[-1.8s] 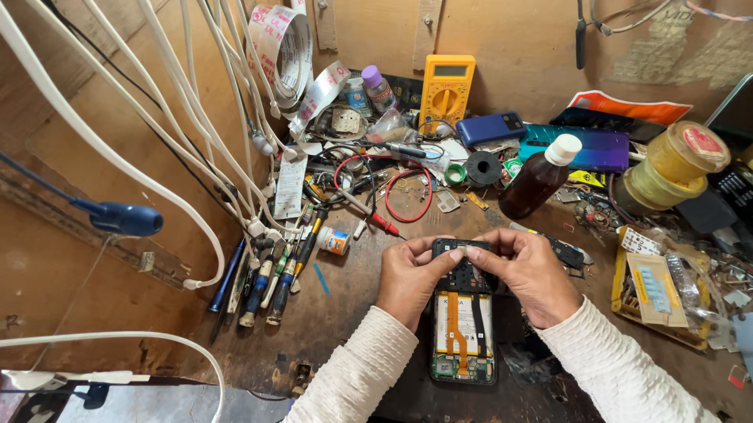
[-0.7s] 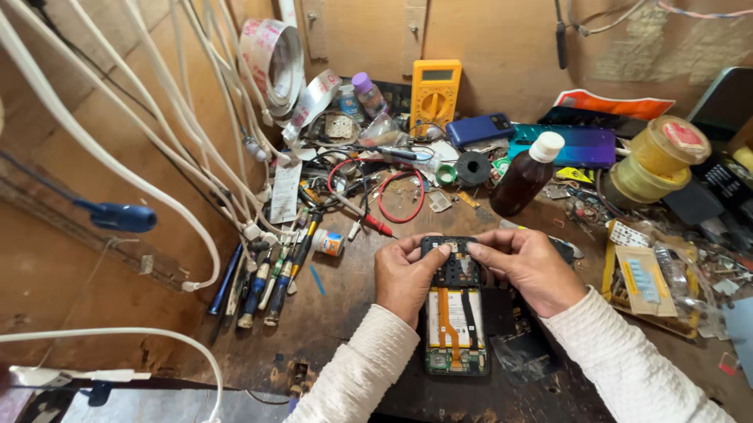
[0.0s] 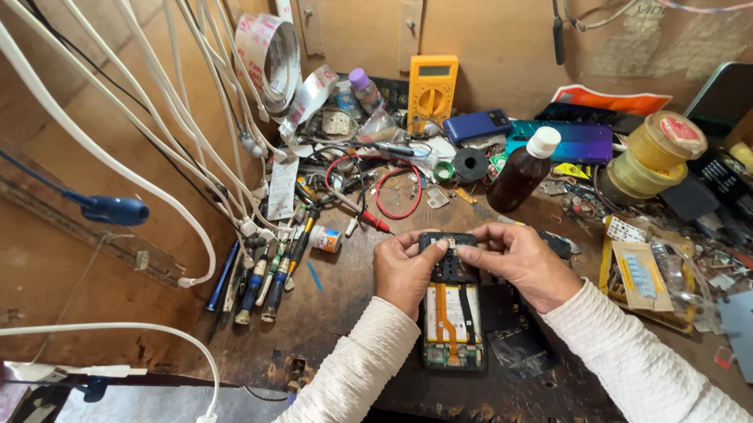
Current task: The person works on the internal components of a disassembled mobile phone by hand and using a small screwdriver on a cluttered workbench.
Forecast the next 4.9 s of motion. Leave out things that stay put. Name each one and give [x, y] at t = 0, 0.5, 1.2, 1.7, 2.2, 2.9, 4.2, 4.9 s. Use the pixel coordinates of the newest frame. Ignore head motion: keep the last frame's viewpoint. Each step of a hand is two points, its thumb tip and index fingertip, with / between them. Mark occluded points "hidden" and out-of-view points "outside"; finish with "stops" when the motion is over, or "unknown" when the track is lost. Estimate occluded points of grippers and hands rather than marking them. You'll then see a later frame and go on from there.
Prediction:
left hand: [445, 244]/[438, 233] [446, 256]/[444, 242] [440, 261]/[442, 241] [442, 264]/[436, 235] [442, 263]/[442, 242] [444, 255]/[432, 253] [439, 258]/[429, 254] [437, 253]/[438, 247]

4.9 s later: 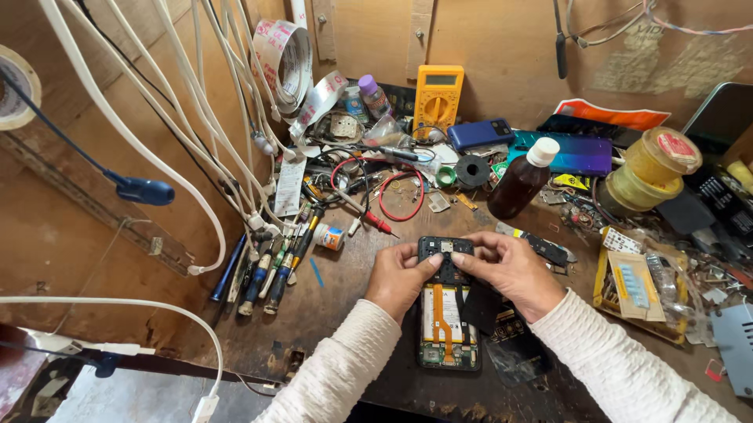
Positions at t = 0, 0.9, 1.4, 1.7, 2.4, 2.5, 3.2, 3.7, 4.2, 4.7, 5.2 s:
disassembled black smartphone: [448, 303] [449, 305] [448, 304] [451, 307] [447, 310] [447, 311] [445, 305] [442, 305] [434, 298] stops
left hand: [439, 258]/[440, 252] [424, 243]/[436, 249] [416, 246]/[434, 249] [420, 249]/[437, 247] [426, 251]/[430, 252] [426, 251]/[427, 251] [433, 272]/[436, 245] [432, 271]/[438, 257] [426, 264]/[428, 251] [463, 305]/[418, 233] [459, 325]/[400, 242]
right hand: [458, 260]/[456, 248] [456, 262]/[454, 253] [450, 263]/[454, 255] [448, 263]/[453, 258] [445, 266]/[452, 261] [444, 267]/[453, 260] [453, 263]/[458, 258] [444, 272]/[454, 260] [466, 264]/[482, 241] [497, 289]/[504, 273] [460, 297]/[466, 256]

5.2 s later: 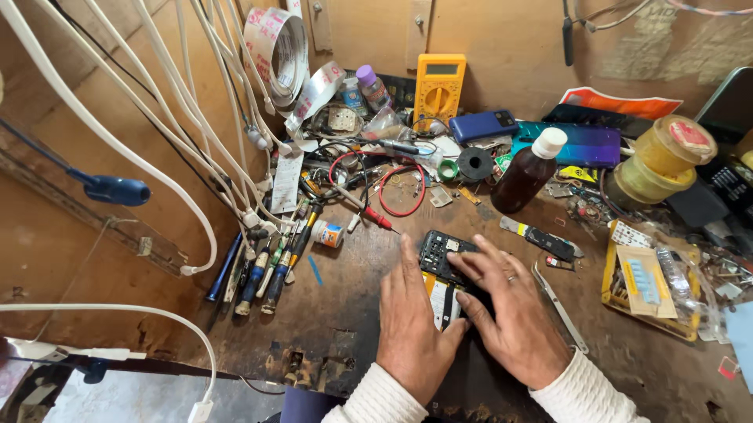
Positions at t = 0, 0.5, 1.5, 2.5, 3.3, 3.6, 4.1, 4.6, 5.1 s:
disassembled black smartphone: [438, 294] [435, 286] [435, 274] [434, 278] [442, 282] [440, 285] [440, 286] [440, 280] [438, 274]
left hand: [460, 323]/[399, 238] [457, 334]/[426, 248] [453, 326]/[418, 246] [455, 318]/[410, 234] [460, 317]/[418, 235] [460, 321]/[426, 242] [458, 323]/[437, 256] [456, 321]/[438, 253] [466, 313]/[444, 251]
right hand: [462, 295]/[467, 252] [457, 294]/[453, 249] [451, 279]/[449, 232] [454, 263]/[442, 223] [468, 301]/[456, 253] [464, 305]/[453, 258] [488, 289]/[486, 243] [476, 291]/[477, 240] [474, 286]/[477, 235]

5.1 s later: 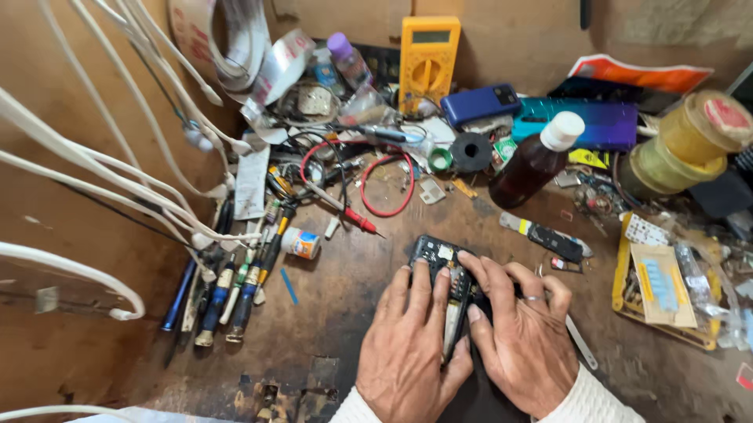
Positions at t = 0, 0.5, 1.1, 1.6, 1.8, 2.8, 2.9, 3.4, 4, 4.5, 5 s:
disassembled black smartphone: [433, 303] [434, 310] [435, 315] [433, 313] [432, 316] [426, 305] [423, 305] [432, 318] [424, 327] [408, 305] [407, 295]
left hand: [466, 348]/[439, 275] [452, 352]/[447, 287] [453, 360]/[447, 291] [460, 371]/[444, 292] [460, 372]/[445, 293] [453, 363]/[439, 293] [454, 361]/[438, 293] [459, 373]/[437, 282] [442, 387]/[373, 302] [435, 354]/[410, 282] [435, 343]/[421, 280]
right hand: [475, 314]/[477, 257] [483, 317]/[477, 258] [486, 326]/[468, 270] [471, 336]/[454, 281] [468, 333]/[451, 281] [442, 296]/[432, 240] [443, 298]/[431, 242] [477, 281]/[462, 234] [472, 347]/[463, 307] [478, 331]/[470, 277] [463, 313]/[457, 265]

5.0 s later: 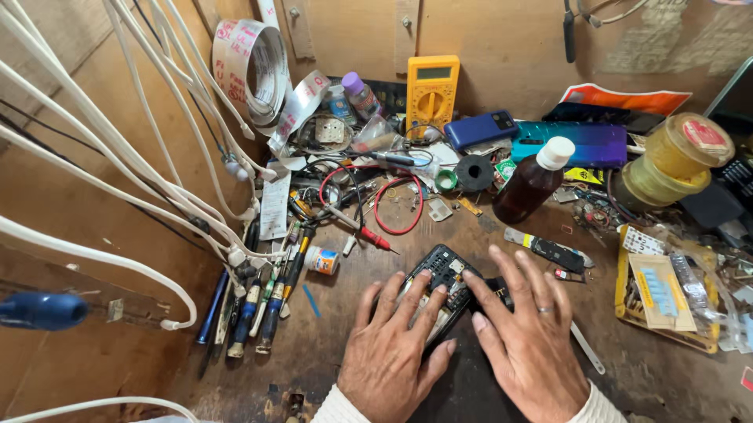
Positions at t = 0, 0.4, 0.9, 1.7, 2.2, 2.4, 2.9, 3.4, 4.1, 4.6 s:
left hand: [451, 348]/[437, 288] [448, 349]/[435, 293] [456, 353]/[433, 279] [454, 341]/[429, 271] [453, 335]/[433, 272] [447, 327]/[439, 273] [450, 334]/[442, 278] [446, 332]/[440, 281] [443, 336]/[437, 285] [437, 330]/[434, 284]
right hand: [477, 319]/[470, 274] [470, 311]/[458, 266] [463, 303]/[452, 264] [452, 294]/[445, 244] [471, 294]/[453, 247] [493, 310]/[478, 261] [480, 332]/[475, 268] [481, 317]/[466, 271] [461, 317]/[456, 269] [463, 328]/[456, 279]

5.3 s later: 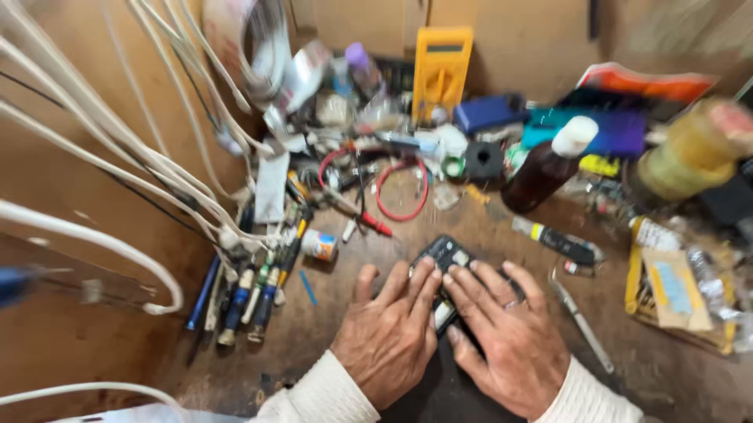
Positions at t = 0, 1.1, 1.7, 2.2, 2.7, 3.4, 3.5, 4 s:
left hand: [428, 323]/[429, 273] [446, 337]/[428, 275] [442, 336]/[427, 272] stops
right hand: [454, 333]/[453, 279] [453, 317]/[449, 271] [456, 326]/[452, 281] [459, 327]/[454, 276] [457, 317]/[454, 268] [448, 309]/[448, 254] [447, 307]/[448, 248] [455, 308]/[451, 245]

